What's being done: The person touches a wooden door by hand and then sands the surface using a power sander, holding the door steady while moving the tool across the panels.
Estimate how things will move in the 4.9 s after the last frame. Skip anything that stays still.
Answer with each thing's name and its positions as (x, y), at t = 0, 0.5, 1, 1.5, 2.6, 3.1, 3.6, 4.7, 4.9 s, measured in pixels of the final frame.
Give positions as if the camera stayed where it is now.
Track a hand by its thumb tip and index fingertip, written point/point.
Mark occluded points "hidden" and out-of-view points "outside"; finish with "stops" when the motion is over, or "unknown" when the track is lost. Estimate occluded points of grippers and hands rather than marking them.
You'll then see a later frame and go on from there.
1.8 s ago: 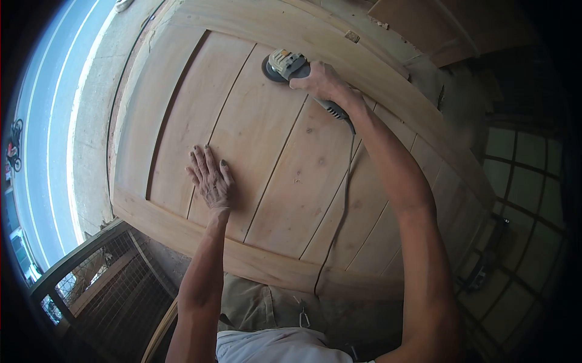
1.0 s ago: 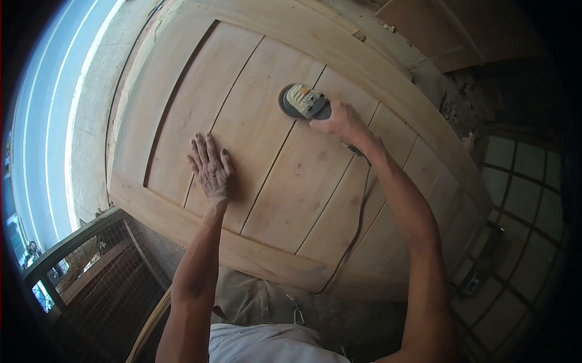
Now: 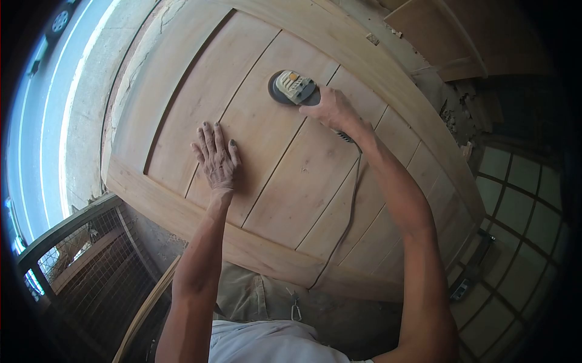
corded power sander: (298, 89) (285, 130) (317, 109) (336, 111) (322, 129) (300, 177) (266, 211) (256, 172) (277, 112)
left hand: (230, 140)/(214, 123) (228, 141)/(214, 123) (229, 141)/(213, 123) (229, 141)/(214, 123) (229, 141)/(214, 123) (179, 179)/(156, 170) (171, 189)/(150, 184) unknown
right hand: (304, 108)/(316, 102) (294, 147)/(307, 134) (320, 129)/(331, 124) (333, 133)/(346, 131) (324, 152)/(337, 145) (299, 199)/(313, 190) (270, 230)/(284, 217) (266, 186)/(278, 168) (281, 132)/(296, 117)

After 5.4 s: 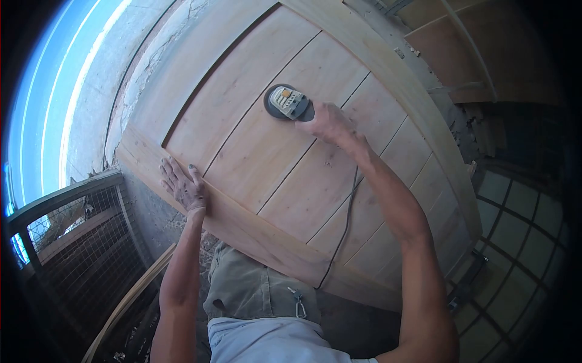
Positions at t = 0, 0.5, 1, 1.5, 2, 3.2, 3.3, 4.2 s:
corded power sander: (292, 104) (354, 136) (338, 178) (347, 174) (329, 179) (355, 130) (363, 121) (356, 127)
right hand: (298, 123)/(311, 110) (349, 155)/(359, 152) (337, 196)/(350, 186) (348, 190)/(359, 183) (335, 195)/(348, 180) (357, 149)/(369, 140) (364, 139)/(375, 131) (361, 146)/(372, 133)

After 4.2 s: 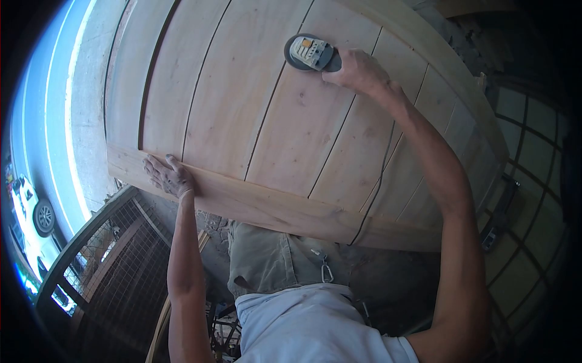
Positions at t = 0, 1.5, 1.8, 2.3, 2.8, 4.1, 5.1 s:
corded power sander: (314, 54) (260, 170) (259, 169) (280, 125) (303, 103) (318, 149) (301, 187)
right hand: (325, 73)/(338, 55) (266, 191)/(277, 173) (267, 191)/(276, 173) (281, 152)/(297, 136) (304, 127)/(320, 116) (324, 169)/(337, 154) (308, 204)/(316, 186)

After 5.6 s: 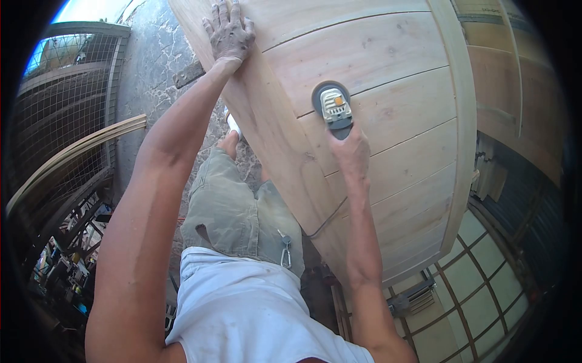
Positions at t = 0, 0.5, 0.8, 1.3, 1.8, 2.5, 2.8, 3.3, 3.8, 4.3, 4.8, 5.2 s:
corded power sander: (336, 110) (305, 92) (321, 110) (311, 92) (342, 104) (398, 85) (381, 90) (404, 92) (327, 125) (350, 116) (371, 108) (413, 95)
right hand: (326, 129)/(345, 125) (298, 114)/(320, 108) (314, 130)/(334, 124) (306, 107)/(329, 102) (343, 122)/(358, 116) (394, 101)/(405, 105) (376, 105)/(389, 110) (396, 106)/(407, 112) (322, 144)/(341, 137) (349, 137)/(367, 132) (370, 127)/(385, 123) (410, 110)/(421, 110)

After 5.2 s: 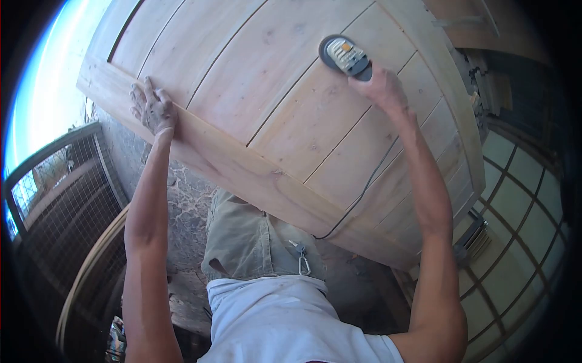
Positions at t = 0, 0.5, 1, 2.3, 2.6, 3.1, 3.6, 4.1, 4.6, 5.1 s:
corded power sander: (348, 57) (298, 123) (346, 68) (257, 110) (302, 35) (246, 82) (286, 38) (221, 81) outside outside
right hand: (351, 77)/(367, 68) (307, 141)/(323, 123) (353, 88)/(365, 77) (273, 124)/(280, 103) (305, 54)/(321, 42) (258, 94)/(272, 74) (292, 54)/(309, 41) (237, 90)/(248, 69) outside/(329, 1) (306, 16)/(327, 17)

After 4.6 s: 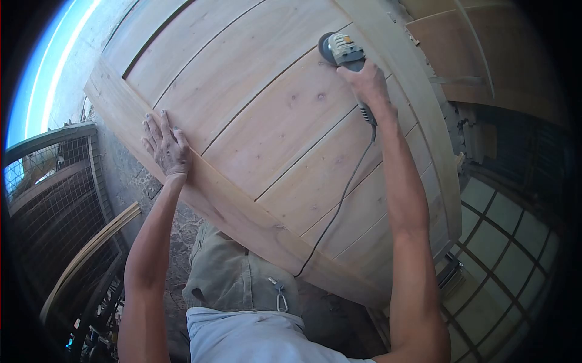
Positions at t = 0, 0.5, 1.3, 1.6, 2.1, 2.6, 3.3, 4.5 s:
corded power sander: (346, 52) (334, 69) (384, 67) (394, 85) (383, 89) (396, 92) (354, 128) (378, 100)
left hand: (176, 129)/(162, 110) (190, 115)/(172, 99) (272, 74)/(258, 49) unknown
right hand: (340, 70)/(353, 74) (332, 90)/(348, 90) (382, 80)/(387, 78) (391, 99)/(393, 95) (380, 106)/(384, 107) (390, 109)/(393, 110) (356, 147)/(367, 141) (375, 117)/(385, 117)

